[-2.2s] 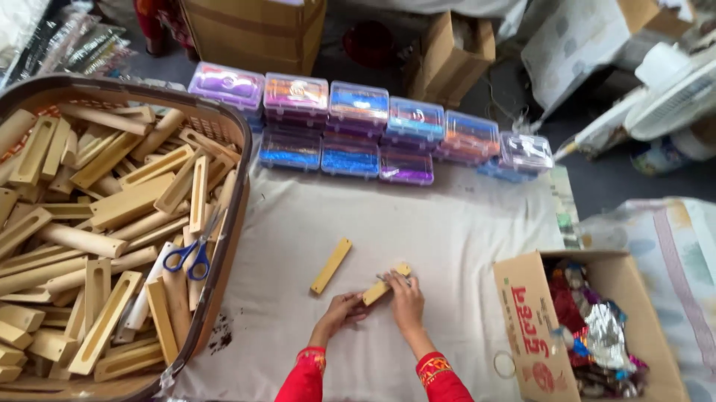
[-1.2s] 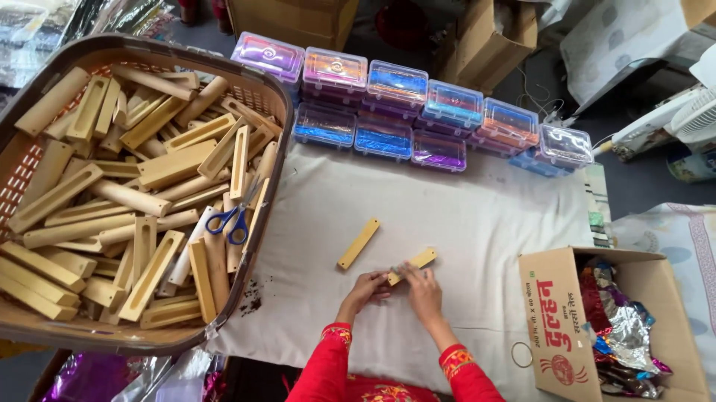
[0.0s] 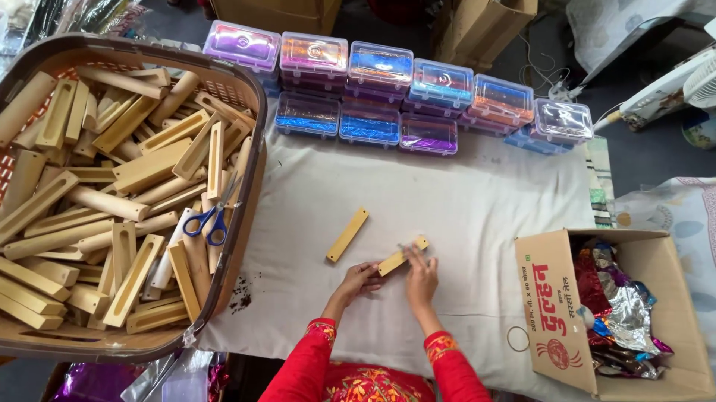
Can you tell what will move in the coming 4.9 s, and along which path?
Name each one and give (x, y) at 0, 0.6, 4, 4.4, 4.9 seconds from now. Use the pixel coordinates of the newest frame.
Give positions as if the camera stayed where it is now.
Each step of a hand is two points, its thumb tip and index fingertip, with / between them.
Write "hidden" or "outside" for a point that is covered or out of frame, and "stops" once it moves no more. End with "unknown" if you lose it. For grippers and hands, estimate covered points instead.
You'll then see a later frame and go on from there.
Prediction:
left hand: (376, 265)/(382, 263) (375, 264)/(380, 262) outside (389, 290)/(382, 265) (385, 280)/(378, 265)

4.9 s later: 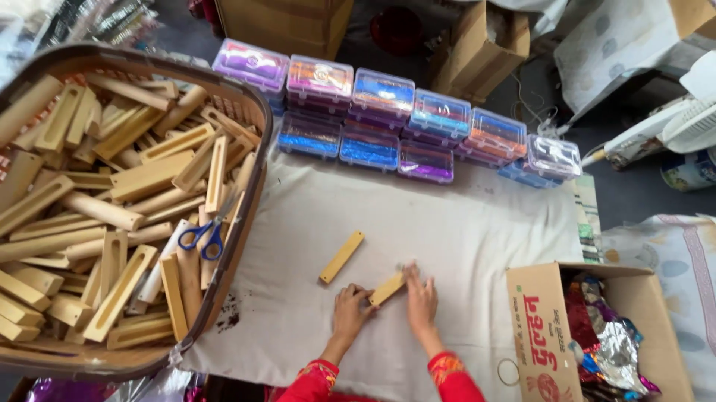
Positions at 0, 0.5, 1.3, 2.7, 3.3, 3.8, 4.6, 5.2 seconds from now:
slotted yellow wooden block: (393, 286) (393, 287) (393, 287) (380, 289) (380, 289) (367, 298) (375, 296) (382, 293)
small blue-grey cloth: (407, 269) (394, 280) (408, 271) (392, 278) (390, 272) (417, 284) (388, 289) (386, 287)
left hand: (377, 309)/(372, 292) (377, 309)/(372, 291) (377, 314)/(376, 294) outside (31, 192)/(48, 169) (360, 319)/(361, 294) (355, 318)/(354, 286) (360, 313)/(357, 297)
right hand: (416, 288)/(408, 264) (406, 302)/(397, 276) (414, 289)/(407, 268) (408, 302)/(388, 278) (402, 296)/(392, 268) (423, 296)/(418, 275) (400, 314)/(387, 294) (394, 307)/(386, 288)

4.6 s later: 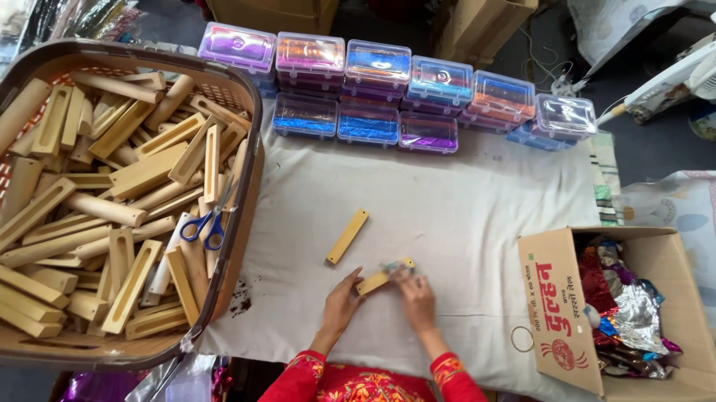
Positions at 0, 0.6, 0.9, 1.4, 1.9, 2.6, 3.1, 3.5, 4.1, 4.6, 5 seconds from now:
slotted yellow wooden block: (384, 276) (390, 273) (395, 268) (397, 256) stops
small blue-grey cloth: (397, 268) (394, 266) (418, 252) (416, 242) (389, 267) (407, 256) (392, 268) (393, 268) (386, 265) (395, 260) (381, 268)
left hand: (365, 299)/(361, 268) (369, 294)/(365, 279) (372, 285)/(370, 270) (375, 276)/(366, 245) (371, 268)/(377, 275) stops
right hand: (410, 292)/(396, 274) (404, 285)/(395, 268) (425, 276)/(410, 257) (425, 260)/(415, 243) (403, 285)/(388, 268) (410, 279)/(403, 254) (397, 278)/(395, 267) (397, 271)/(396, 266) (399, 287)/(384, 263) (408, 279)/(396, 254) (394, 288)/(384, 266)

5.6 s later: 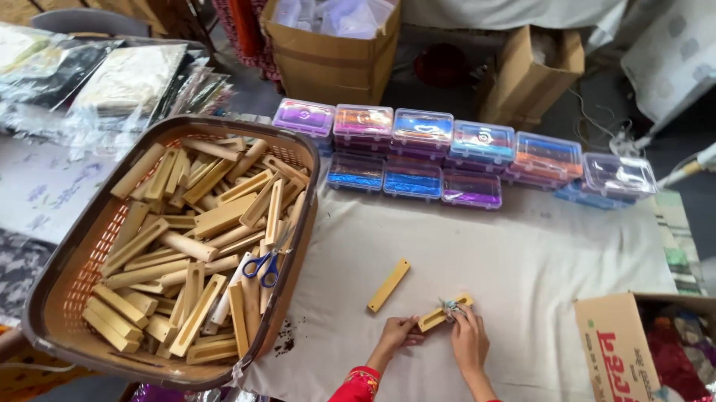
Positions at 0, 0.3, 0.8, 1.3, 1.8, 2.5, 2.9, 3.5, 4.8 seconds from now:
small blue-grey cloth: (452, 306) (446, 318) (456, 309) (463, 308) (456, 314) (459, 311) (452, 312) (456, 316) (467, 306)

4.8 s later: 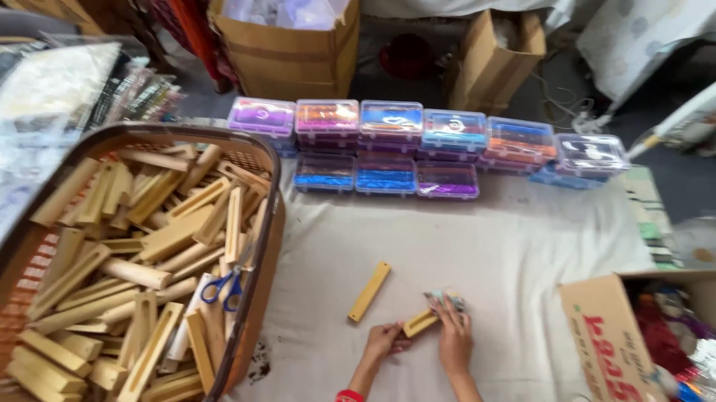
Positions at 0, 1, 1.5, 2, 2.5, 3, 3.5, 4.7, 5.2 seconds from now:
slotted yellow wooden block: (428, 318) (436, 310) (433, 307) (428, 304) (425, 308) (428, 304) (430, 312) (425, 313) (423, 313)
small blue-grey cloth: (444, 300) (426, 313) (432, 308) (429, 301) (442, 295) (447, 291) (435, 304) (451, 298) (448, 301)
left hand: (399, 321)/(406, 331) (409, 325)/(407, 309) (407, 329)/(402, 317) (399, 327)/(400, 316) (399, 327)/(400, 316) (404, 327)/(403, 315) (405, 329)/(403, 315) (395, 331)/(391, 305) (396, 332)/(393, 310)
right hand: (447, 325)/(436, 301) (431, 342)/(413, 316) (437, 334)/(422, 308) (432, 328)/(426, 304) (446, 328)/(427, 299) (455, 318)/(440, 291) (440, 336)/(426, 319) (452, 328)/(442, 302) (451, 324)/(440, 302)

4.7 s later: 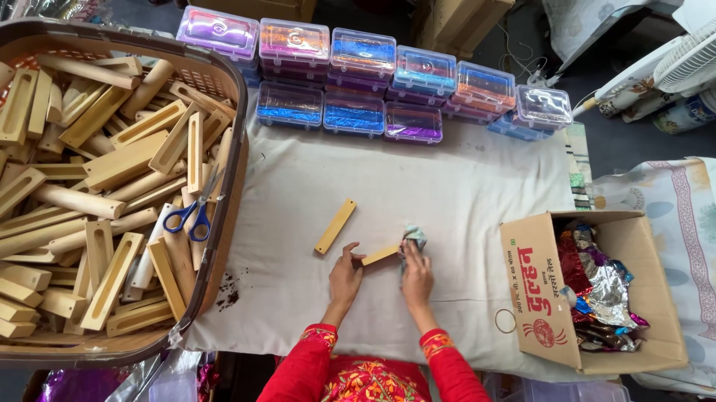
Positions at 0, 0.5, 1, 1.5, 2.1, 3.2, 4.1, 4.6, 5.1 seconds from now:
slotted yellow wooden block: (386, 252) (384, 252) (388, 249) (386, 251) (381, 238) (322, 206) stops
slotted yellow wooden block: (335, 227) (335, 227) (335, 227) (335, 227) (335, 227) (364, 235) (386, 255) (385, 255) (392, 250)
small blue-grey cloth: (413, 238) (410, 240) (397, 241) (410, 238) (426, 249) (421, 244) (405, 236) (397, 240) (396, 239)
left hand: (359, 268)/(356, 244) (359, 268)/(357, 248) (370, 264)/(365, 256) (368, 259)/(367, 253) (361, 250)/(357, 234) (350, 253)/(346, 242) (362, 258)/(367, 264) (362, 257)/(367, 261) (364, 251)/(370, 255)
right hand: (412, 265)/(404, 241) (411, 261)/(403, 241) (395, 265)/(388, 244) (408, 257)/(403, 238) (424, 269)/(426, 252) (417, 264)/(417, 250) (401, 269)/(397, 247) (398, 255)/(397, 249) (399, 253)/(396, 247)

